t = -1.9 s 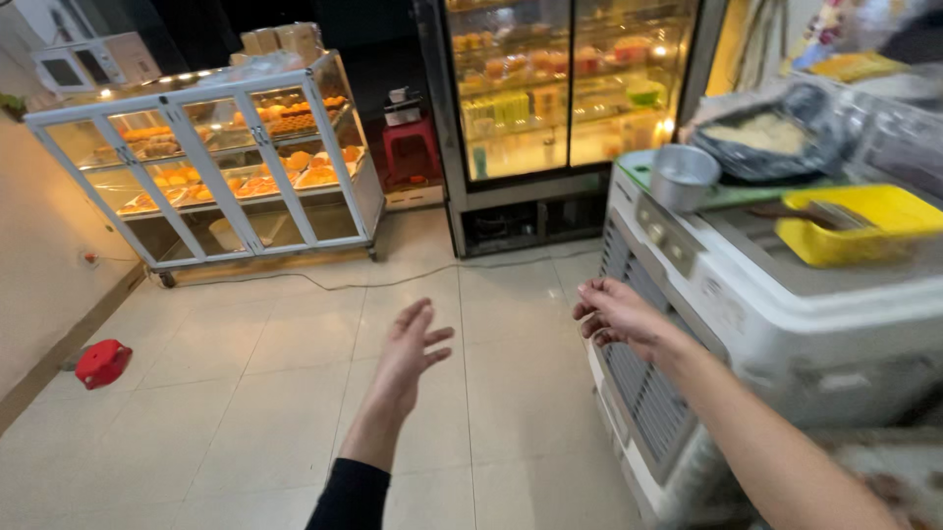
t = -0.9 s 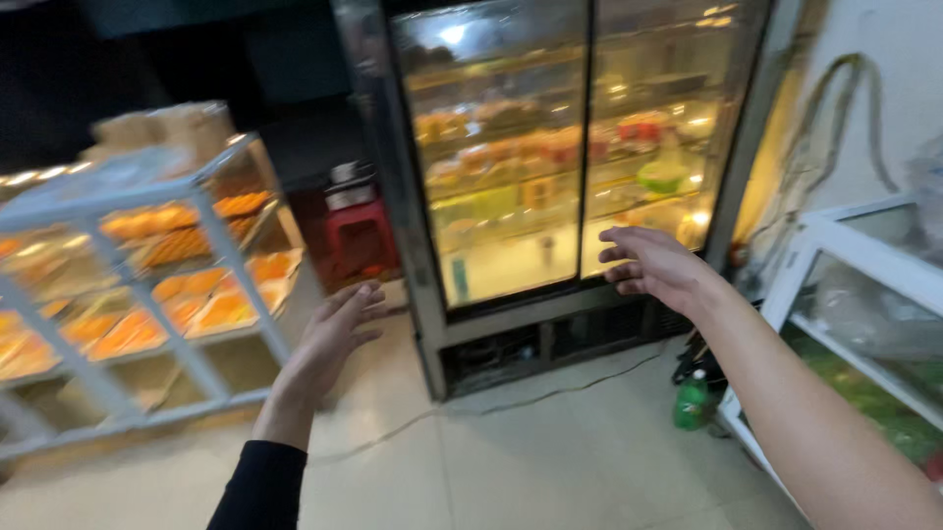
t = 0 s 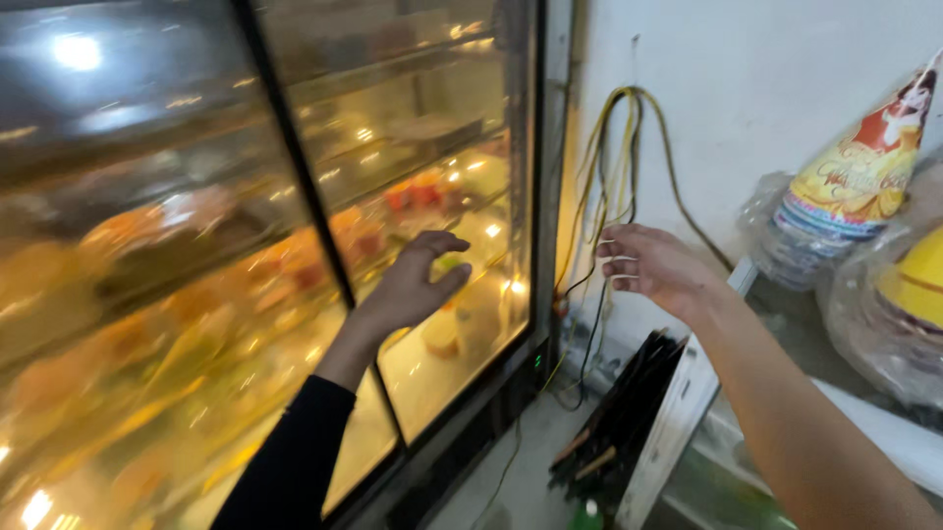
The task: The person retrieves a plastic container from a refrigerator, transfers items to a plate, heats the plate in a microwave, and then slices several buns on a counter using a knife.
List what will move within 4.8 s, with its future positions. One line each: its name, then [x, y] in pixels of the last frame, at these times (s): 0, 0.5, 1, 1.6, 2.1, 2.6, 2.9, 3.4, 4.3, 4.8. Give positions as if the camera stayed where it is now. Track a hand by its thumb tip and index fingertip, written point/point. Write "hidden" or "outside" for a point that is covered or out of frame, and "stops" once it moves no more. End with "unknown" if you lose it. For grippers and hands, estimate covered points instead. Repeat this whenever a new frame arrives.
sliding glass refrigerator door: [420, 191] [395, 192] [381, 181] [259, 168] [16, 57] [16, 57] [16, 57] [16, 57] [269, 135] [338, 135]
clear plastic food container: hidden hidden hidden [238, 16] [238, 16] [265, 8] [269, 4] [329, 56] [498, 197] [526, 237]
blue plastic-wrapped container lid: hidden hidden hidden hidden outside outside outside [320, 6] [505, 165] [533, 207]
left hand: [470, 269]/[466, 246] [536, 157]/[538, 154] [509, 156]/[505, 154] [421, 184]/[409, 182] [313, 9]/[285, 8] outside/[288, 16] [267, 12]/[289, 17] [298, 102]/[285, 74] [366, 152]/[364, 129] [425, 142]/[428, 99]
right hand: [614, 231]/[606, 238] [578, 152]/[568, 163] [547, 121]/[537, 136] [455, 93]/[447, 108] [363, 46]/[355, 54] outside outside [378, 12]/[379, 27] [561, 186]/[545, 186] [582, 228]/[575, 237]

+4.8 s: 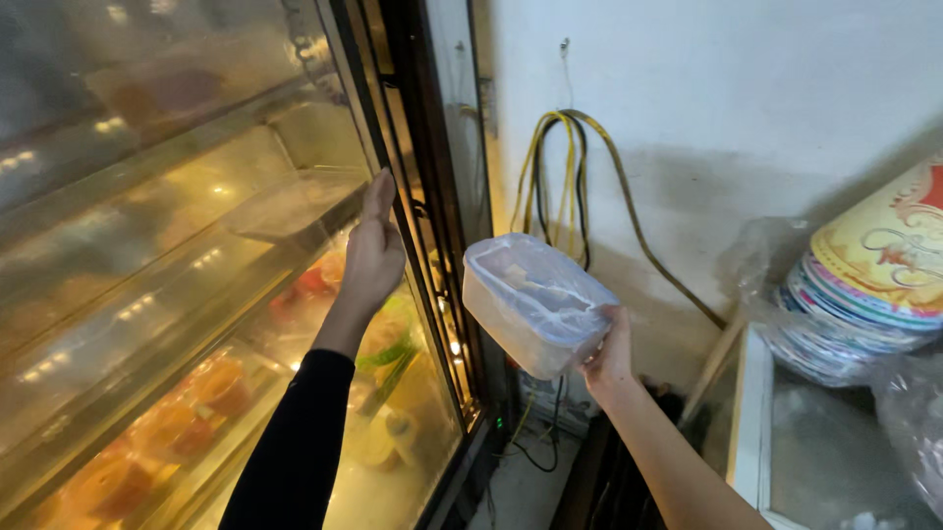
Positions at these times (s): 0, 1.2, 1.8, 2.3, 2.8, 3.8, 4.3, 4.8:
sliding glass refrigerator door: [243, 280] [345, 325] hidden hidden hidden hidden hidden hidden
clear plastic food container: [533, 321] [616, 402] hidden hidden hidden hidden hidden hidden
blue plastic-wrapped container lid: [541, 289] [631, 381] hidden hidden hidden hidden hidden hidden
left hand: [385, 237]/[379, 173] [520, 344]/[506, 332] unknown
right hand: [609, 307]/[592, 307] [734, 444]/[715, 408] unknown

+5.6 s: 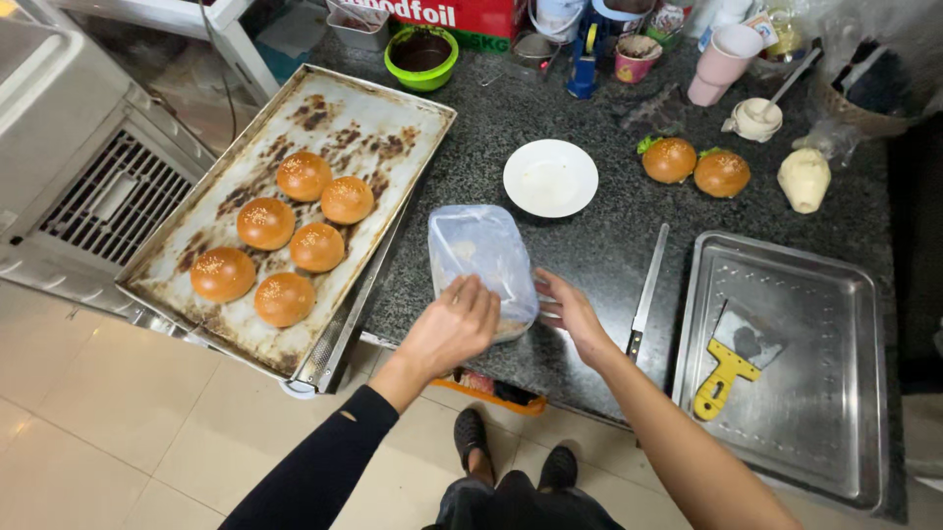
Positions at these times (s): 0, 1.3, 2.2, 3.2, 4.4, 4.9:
blue plastic-wrapped container lid: [480, 268] [653, 281] [671, 288] stops
round beige meat patty: hidden hidden hidden hidden [565, 234] [568, 191]
left hand: [482, 321]/[486, 292] [593, 323]/[614, 280] [445, 250]/[448, 251] [446, 253]/[449, 246] [492, 262]/[483, 261] [543, 164]/[533, 166]
right hand: [554, 283]/[540, 272] [701, 319]/[693, 355] [479, 282]/[483, 274] [482, 269]/[498, 276] [574, 213]/[577, 229] [575, 169]/[584, 174]

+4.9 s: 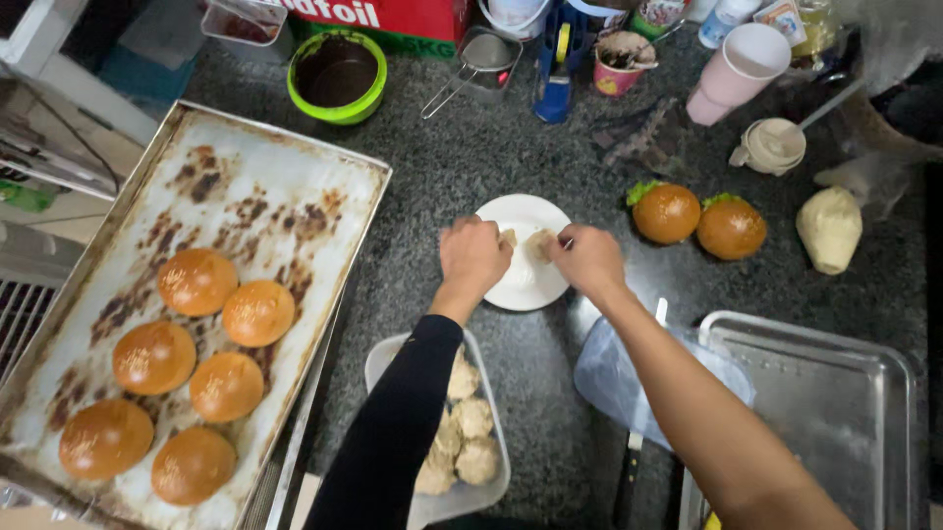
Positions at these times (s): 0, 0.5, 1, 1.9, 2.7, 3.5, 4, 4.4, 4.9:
round beige meat patty: hidden hidden hidden hidden [491, 362] [531, 272] stops
left hand: [505, 242]/[493, 241] [423, 258]/[417, 252] [367, 401]/[363, 389] [419, 455]/[426, 448] [464, 466]/[478, 439] [500, 271]/[487, 264] [424, 341]/[423, 327] [417, 416]/[424, 413] [424, 410]/[425, 407]
right hand: [546, 242]/[558, 243] [516, 262]/[519, 252] [411, 382]/[437, 375] [435, 380]/[445, 369] [496, 370]/[505, 377] [537, 274]/[550, 276] [498, 309]/[501, 301] [461, 390]/[465, 379] [466, 406]/[470, 392]

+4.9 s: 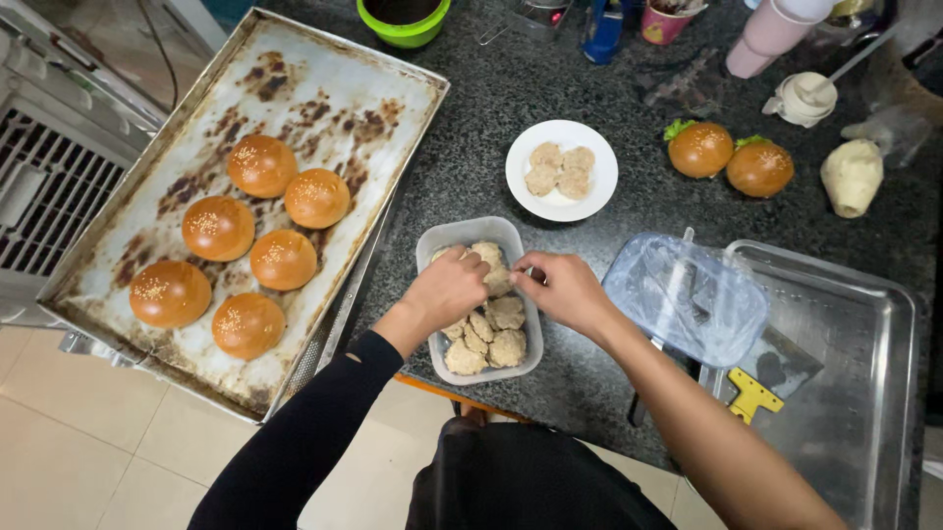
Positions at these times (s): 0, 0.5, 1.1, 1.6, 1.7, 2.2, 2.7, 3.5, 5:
blue plastic-wrapped container lid: [685, 299] [685, 299] [685, 299] [685, 299] [685, 299] [685, 299] [685, 299] [640, 243] [469, 290]
round beige meat patty: hidden [468, 270] [461, 271] [481, 185] [518, 177] [529, 164] [538, 165] stops
round beige meat patty: hidden hidden hidden [594, 191] [615, 179] [558, 150] stops
left hand: [468, 294]/[468, 292] [454, 282]/[454, 270] [448, 279]/[444, 267] [481, 193]/[467, 188] [522, 177]/[506, 174] [522, 145]/[519, 145] [562, 198]/[557, 186] [547, 212]/[552, 212] [481, 390]/[503, 361]
right hand: [513, 279]/[516, 271] [480, 335]/[494, 318] [480, 315]/[494, 314] [606, 191]/[607, 206] [627, 179]/[626, 192] [569, 147]/[569, 160] [681, 189]/[689, 190] [734, 246]/[725, 231] [540, 253]/[533, 264]

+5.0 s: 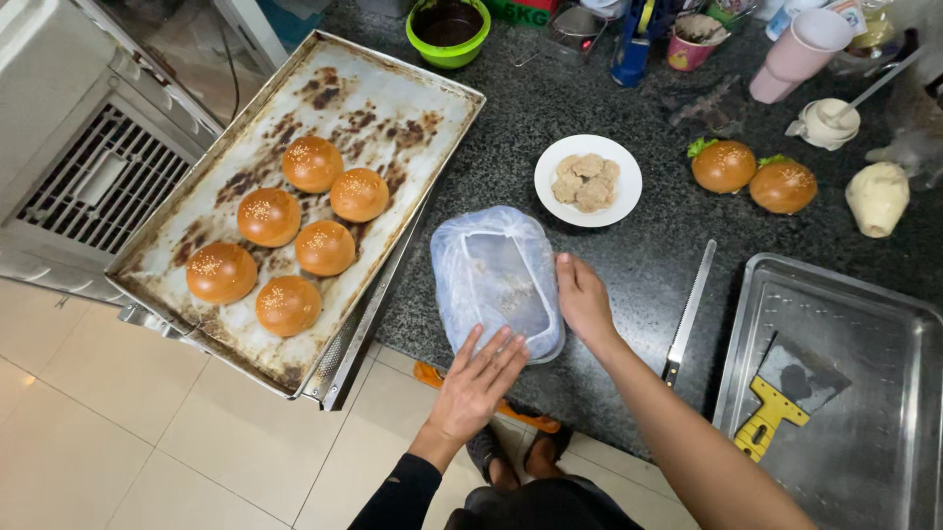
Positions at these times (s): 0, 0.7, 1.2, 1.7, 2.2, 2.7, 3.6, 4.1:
clear plastic food container: [498, 291] [504, 292] [503, 294] [505, 301] [496, 318] [234, 456] outside outside
blue plastic-wrapped container lid: [497, 284] [504, 286] [502, 288] [503, 294] [493, 309] [211, 462] outside outside
left hand: [504, 379]/[527, 351] [454, 224]/[441, 228] [456, 209]/[449, 237] [463, 318]/[456, 331] [448, 332]/[447, 342] outside/[104, 525] outside outside
right hand: [565, 256]/[558, 268] [537, 228]/[533, 211] [514, 204]/[528, 221] [560, 284]/[557, 288] [546, 302]/[541, 298] [269, 425]/[278, 384] outside outside

